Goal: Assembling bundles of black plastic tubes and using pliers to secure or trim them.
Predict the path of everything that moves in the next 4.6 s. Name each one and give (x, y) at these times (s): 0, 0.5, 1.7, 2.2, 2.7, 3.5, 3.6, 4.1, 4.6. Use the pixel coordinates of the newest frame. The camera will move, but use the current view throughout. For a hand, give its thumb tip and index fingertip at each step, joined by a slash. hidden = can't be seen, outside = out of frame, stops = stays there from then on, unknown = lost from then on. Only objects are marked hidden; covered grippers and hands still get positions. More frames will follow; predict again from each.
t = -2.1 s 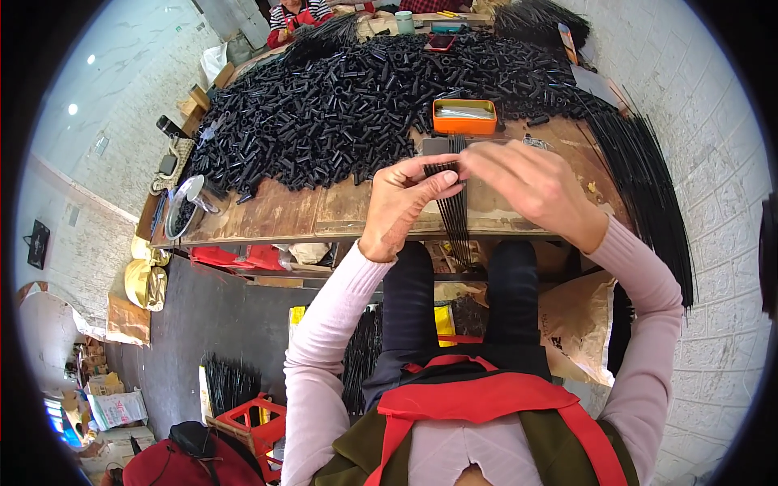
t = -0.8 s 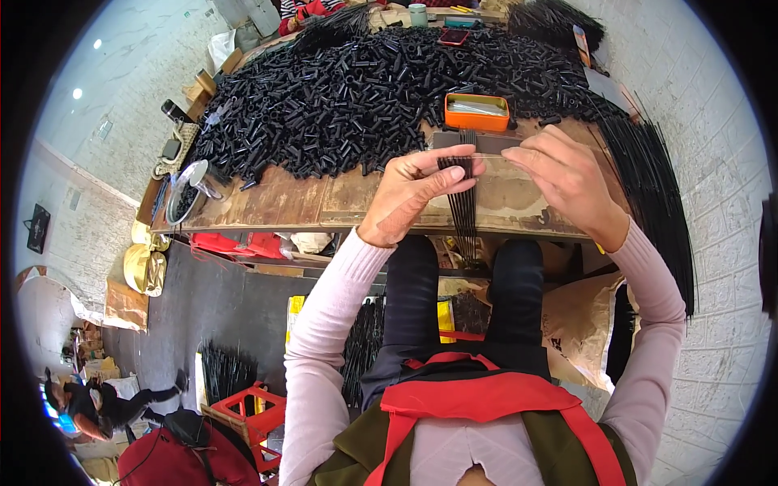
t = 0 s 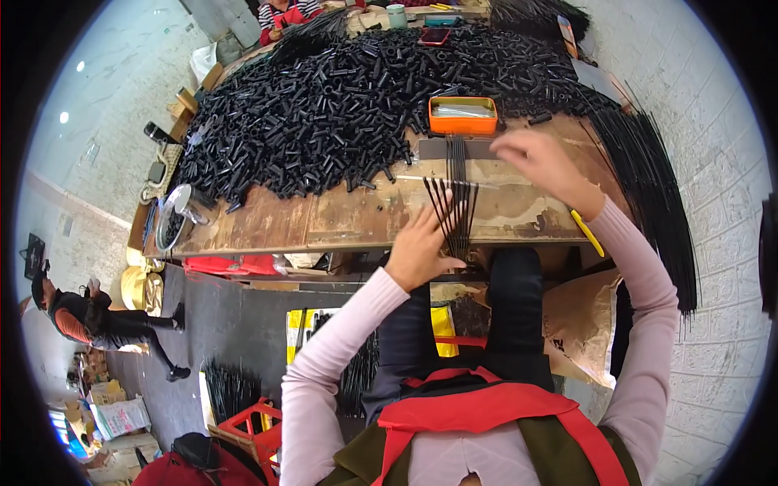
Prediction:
bundle of thin black rods: (456, 213) (460, 199) hidden hidden (457, 192) (461, 192) (459, 192) (456, 198) (456, 232)
thin silver wire: (447, 181) (476, 264) hidden hidden (466, 233) (476, 244) (476, 244) (451, 296) (421, 351)
left hand: (458, 258)/(461, 205) (461, 261)/(484, 212) unknown
right hand: (506, 154)/(499, 146) (464, 111)/(465, 111) (487, 146)/(474, 140) (477, 138)/(476, 136) (488, 139)/(487, 138) (461, 111)/(462, 110) (465, 111)/(464, 112) (464, 122)/(462, 118) (484, 145)/(472, 140)

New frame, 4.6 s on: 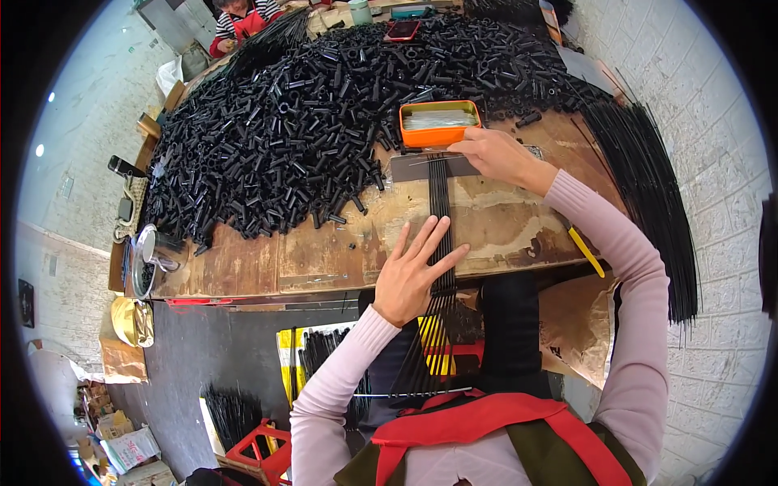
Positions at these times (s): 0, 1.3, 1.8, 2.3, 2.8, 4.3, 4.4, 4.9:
bundle of thin black rods: (441, 261) (441, 264) (443, 263) (445, 264) (455, 240) (464, 289) (462, 294) (458, 287)
thin silver wire: (413, 394) (425, 389) (433, 387) (435, 372) hidden hidden hidden hidden
left hand: (426, 272)/(466, 246) (429, 270)/(467, 242) (429, 273)/(468, 242) (428, 272)/(473, 241) (447, 189)/(452, 185) (469, 368)/(473, 355) (463, 374)/(466, 358) (392, 266)/(397, 252)
right hand: (469, 154)/(454, 150) (456, 151)/(449, 146) (448, 150)/(442, 147) (457, 141)/(442, 125) (462, 294)/(449, 288) (462, 318)/(452, 344) (457, 327)/(441, 344) (452, 296)/(445, 284)

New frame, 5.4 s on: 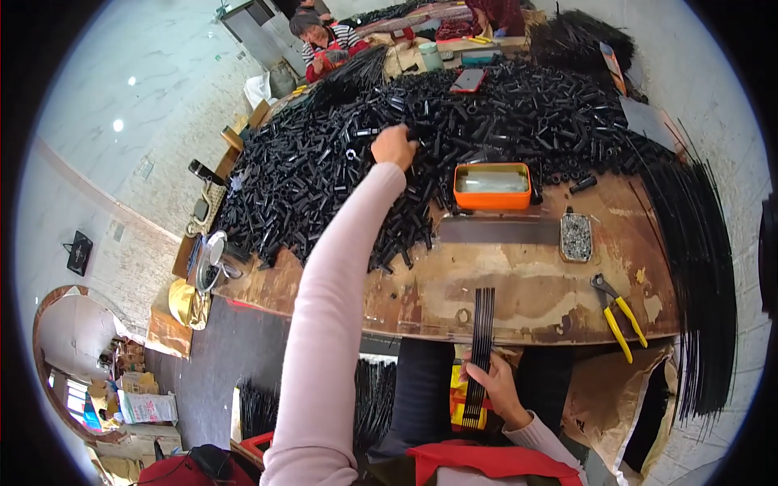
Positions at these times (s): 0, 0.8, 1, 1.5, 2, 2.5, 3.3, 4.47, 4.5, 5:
bundle of thin black rods: (480, 352) (480, 350) (481, 350) (475, 350) (482, 434) (460, 454) (450, 468) stops
wide black plastic tube: hidden hidden hidden hidden (489, 453) (377, 357) (389, 380) (389, 396) stops
slim black plastic tube: hidden hidden hidden hidden hidden hidden (409, 359) (419, 388) stops
left hand: (414, 140)/(401, 133) (408, 181)/(408, 183) (411, 178)/(409, 180) (435, 174)/(433, 164) outside/(535, 468) (398, 344)/(409, 340) (405, 369)/(414, 361) (412, 395)/(421, 380) (412, 395)/(421, 382) (413, 393)/(427, 385)
right hand: (470, 366)/(466, 357) (469, 363)/(467, 356) (468, 361)/(466, 355) (475, 349)/(469, 346) (459, 394)/(452, 393) (450, 419)/(447, 420) (440, 429)/(439, 421) stops

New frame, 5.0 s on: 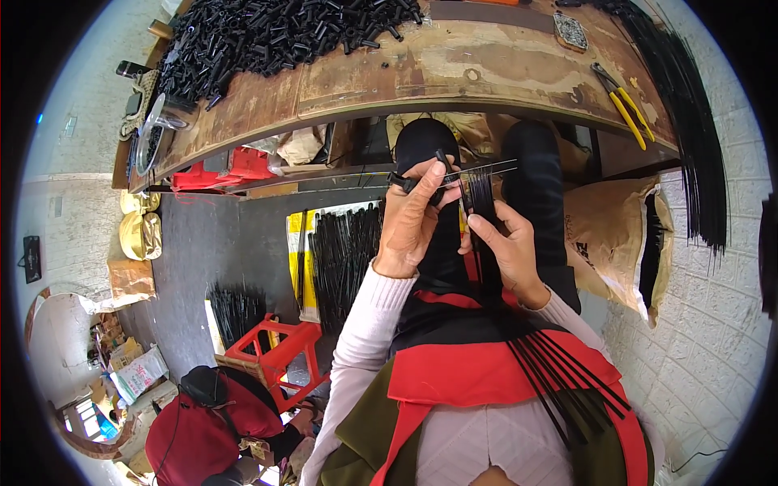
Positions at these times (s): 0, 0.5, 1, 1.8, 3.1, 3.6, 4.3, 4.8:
thin silver wire: (480, 176) (482, 176) (481, 177) (473, 178) (469, 176) (468, 178) (464, 175) (464, 174)
thin silver wire: (479, 168) (480, 168) (479, 168) (469, 170) (467, 169) stops
wide black plastic tube: (402, 182) (407, 186) (402, 193) (399, 197) (408, 197) (402, 169) (435, 144) (439, 137)
left hand: (434, 167)/(444, 162) (441, 171)/(449, 166) (437, 177)/(445, 172) (447, 188)/(442, 165) (442, 190)/(453, 184) (413, 135)/(439, 114) (434, 141)/(441, 130) (441, 145)/(439, 132)
right hand: (472, 219)/(466, 215) (471, 218)/(465, 213) (467, 222)/(463, 216) (467, 213)/(460, 200) (468, 212)/(455, 207) (469, 214)/(455, 201) (465, 212)/(453, 197) (465, 207)/(453, 195)

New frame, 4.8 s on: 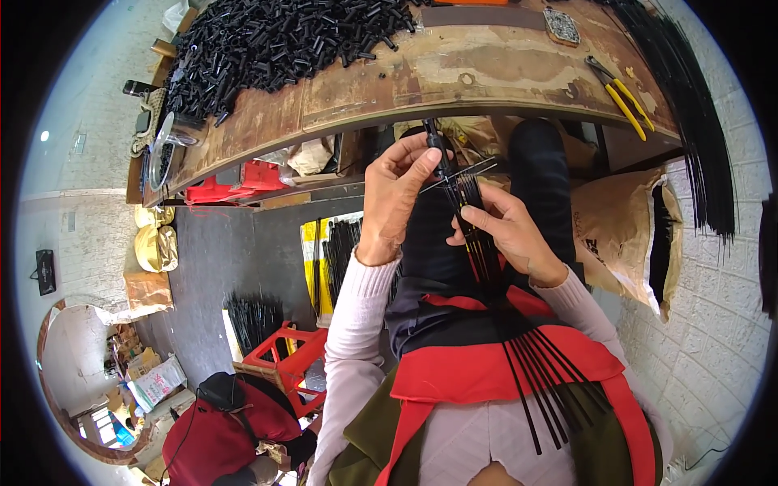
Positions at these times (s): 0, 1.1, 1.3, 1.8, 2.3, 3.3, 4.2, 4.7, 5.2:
bundle of thin black rods: (489, 279) (491, 276) (488, 270) (447, 214) (425, 203) (409, 189) (418, 186) (406, 160) (418, 166)
thin silver wire: (462, 177) (474, 172) (469, 173) (463, 171) (438, 159) (427, 155) (442, 149) hidden hidden
thin silver wire: (459, 173) (471, 168) (467, 169) (460, 165) (435, 156) (424, 152) (438, 143) hidden hidden
wide black plastic tube: (435, 143) (435, 155) (432, 157) (414, 151) (390, 146) (383, 148) (396, 130) (409, 109) (423, 113)
left hand: (437, 152)/(435, 138) (443, 187)/(408, 138) (436, 186)/(424, 140) (430, 195)/(419, 163) (407, 188)/(398, 154) (407, 182)/(401, 152) (404, 160)/(418, 137) (439, 156)/(425, 142) (449, 156)/(444, 145)
right hand: (465, 210)/(453, 198) (466, 209)/(453, 199) (464, 211)/(449, 204) (452, 209)/(441, 178) (436, 203)/(432, 189) (426, 196)/(423, 190) (441, 194)/(437, 181) (441, 173)/(442, 159) (441, 169)/(444, 161)

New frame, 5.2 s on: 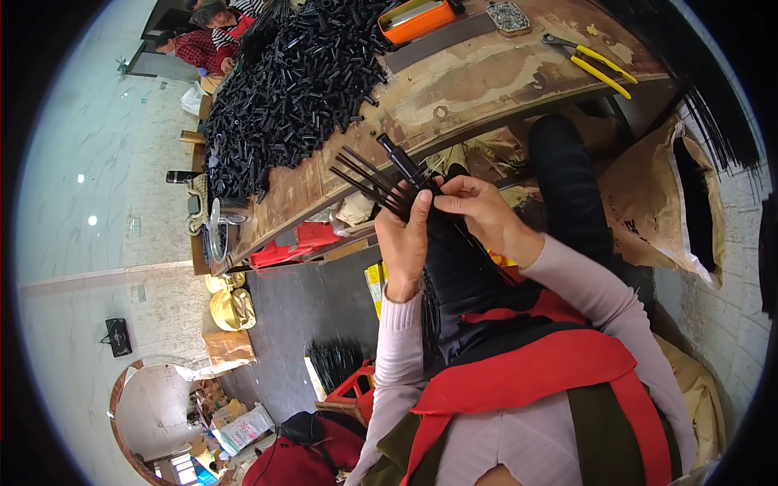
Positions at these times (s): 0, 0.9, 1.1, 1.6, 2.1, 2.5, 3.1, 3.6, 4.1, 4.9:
bundle of thin black rods: (413, 209) (395, 213) (395, 214) (412, 212) (457, 200) (472, 202) (477, 201) (450, 217) (447, 207) (478, 200)
wide black plastic tube: (402, 162) (397, 177) (396, 180) (402, 177) hidden hidden hidden (442, 179) (442, 171) hidden
yellow-handled pliers: (593, 63) (593, 63) (593, 63) (593, 63) (593, 63) (574, 51) (560, 181) (519, 203) (510, 191) (556, 222)
left hand: (433, 193)/(428, 184) (439, 201)/(431, 186) (439, 208)/(437, 191) (446, 204)/(450, 197) (470, 196)/(479, 200) (491, 193)/(497, 181) (501, 192)/(503, 180) (475, 214)/(490, 187) (472, 209)/(480, 175) (495, 193)/(512, 171)
right hand: (437, 204)/(439, 196) (447, 212)/(448, 209) (444, 215)/(446, 214) (451, 210)/(430, 204) (554, 190)/(545, 178) (581, 68)/(586, 45) (556, 189)/(545, 179) (542, 207)/(510, 174) (531, 190)/(498, 160) (553, 238)/(542, 222)

